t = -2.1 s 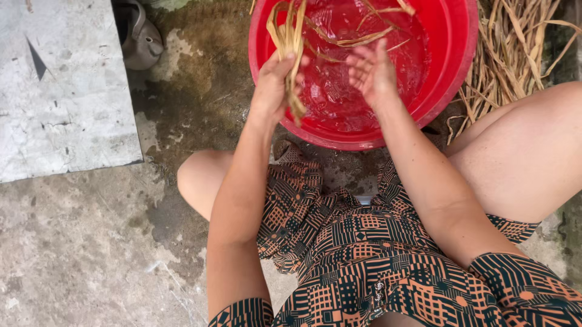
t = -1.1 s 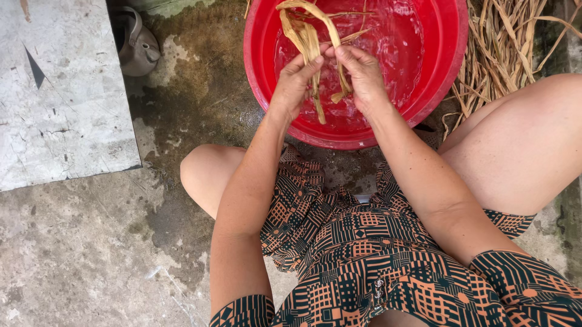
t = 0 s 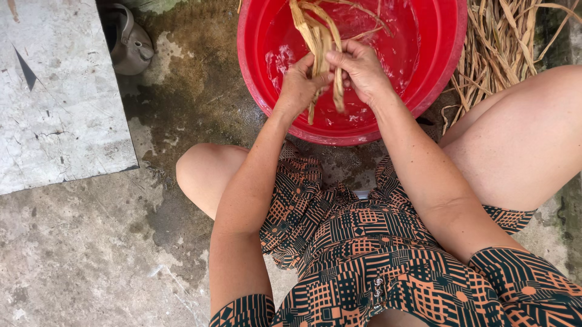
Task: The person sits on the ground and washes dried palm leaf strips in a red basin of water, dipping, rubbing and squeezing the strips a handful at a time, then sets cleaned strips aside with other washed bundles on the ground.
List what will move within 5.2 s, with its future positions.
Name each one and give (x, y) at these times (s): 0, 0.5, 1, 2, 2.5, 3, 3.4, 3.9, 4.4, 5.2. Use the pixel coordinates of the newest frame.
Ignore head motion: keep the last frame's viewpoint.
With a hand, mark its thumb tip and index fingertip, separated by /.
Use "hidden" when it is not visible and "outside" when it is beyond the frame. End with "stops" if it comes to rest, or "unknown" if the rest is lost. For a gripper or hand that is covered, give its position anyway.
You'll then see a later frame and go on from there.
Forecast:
handful of tan palm leaf strips: (320, 42) (321, 42) (330, 39) (366, 80) (314, 8) (341, 74) (291, 30) (310, 46) (307, 28) hidden
left hand: (330, 76)/(329, 59) (312, 51)/(318, 38) (321, 70)/(329, 69) (330, 120)/(329, 132) (279, 86)/(285, 88) (271, 106)/(279, 121) (300, 96)/(300, 90) (314, 96)/(310, 90) (306, 76)/(307, 75) outside
right hand: (333, 50)/(332, 53) (323, 64)/(319, 58) (323, 59)/(322, 61) (380, 37)/(372, 38) (344, 24)/(315, 44) (407, 35)/(395, 31) (323, 45)/(314, 58) (357, 68)/(358, 67) (301, 120)/(307, 120) (552, 94)/(540, 90)

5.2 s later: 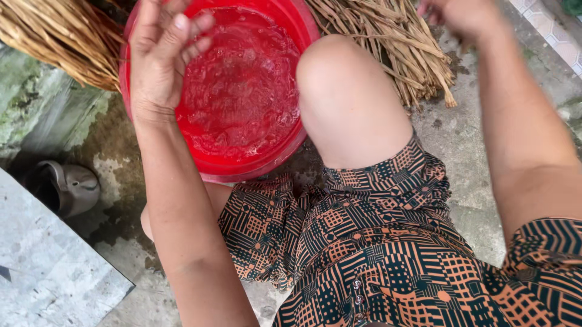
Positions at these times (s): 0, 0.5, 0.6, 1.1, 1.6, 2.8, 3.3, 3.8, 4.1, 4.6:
handful of tan palm leaf strips: hidden hidden hidden hidden hidden (403, 21) (404, 12) outside (533, 43) (362, 73)
left hand: (183, 16)/outside (183, 70)/(183, 58) (189, 73)/(189, 62) (187, 87)/(185, 77) (197, 81)/(196, 70) (202, 88)/(198, 77) (199, 88)/(195, 76) (196, 86)/(192, 73) (193, 81)/(189, 67) (177, 101)/(171, 88)
right hand: (423, 8)/(413, 10) (399, 50)/(399, 48) (401, 26)/(395, 20) (401, 22)/(402, 20) (414, 55)/(421, 35) (397, 42)/(405, 31) (404, 41)/(408, 40) (493, 19)/(494, 22) outside unknown

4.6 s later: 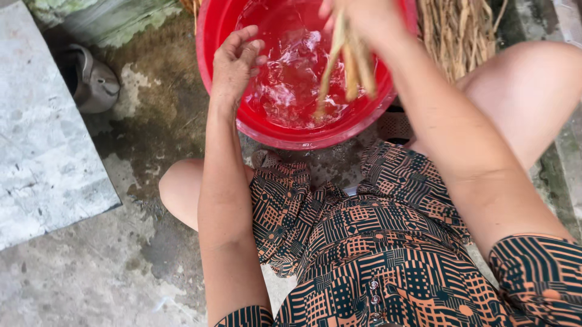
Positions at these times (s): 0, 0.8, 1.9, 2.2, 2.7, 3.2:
handful of tan palm leaf strips: (432, 98) (289, 68) (282, 46) (294, 36) (319, 61) (308, 38)
left hand: (256, 45)/(255, 30) (302, 96)/(291, 94) (307, 77)/(316, 85) (326, 90)/(332, 107) (294, 103)/(300, 101) (329, 93)/(332, 112)

